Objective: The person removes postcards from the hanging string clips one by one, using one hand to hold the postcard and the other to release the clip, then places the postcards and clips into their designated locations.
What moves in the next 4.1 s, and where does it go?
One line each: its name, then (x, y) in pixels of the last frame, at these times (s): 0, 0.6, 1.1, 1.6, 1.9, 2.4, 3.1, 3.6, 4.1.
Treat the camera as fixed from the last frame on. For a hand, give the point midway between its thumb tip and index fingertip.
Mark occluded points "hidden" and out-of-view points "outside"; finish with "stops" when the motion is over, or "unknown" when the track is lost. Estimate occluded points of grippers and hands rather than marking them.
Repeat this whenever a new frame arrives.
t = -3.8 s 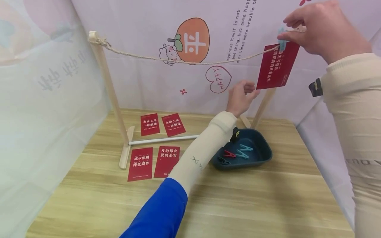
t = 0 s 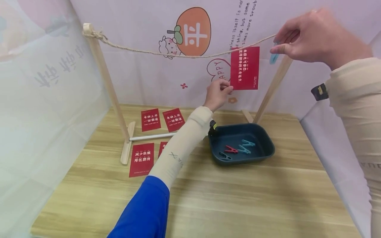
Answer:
red postcard: (245, 69) (234, 72) (224, 75) (216, 84) (214, 91) (207, 96) (197, 110) (194, 122) (192, 134)
light blue clothespin: (274, 55) (269, 70) (264, 79) (259, 92) (255, 99) (253, 110) (245, 121) (240, 127) (236, 132)
left hand: (236, 86) (226, 89) (217, 91) (210, 99) (208, 104) (201, 110) (192, 124) (187, 135) (186, 145)
right hand: (281, 47) (273, 65) (267, 74) (260, 87) (254, 96) (253, 107) (243, 119) (238, 125) (235, 130)

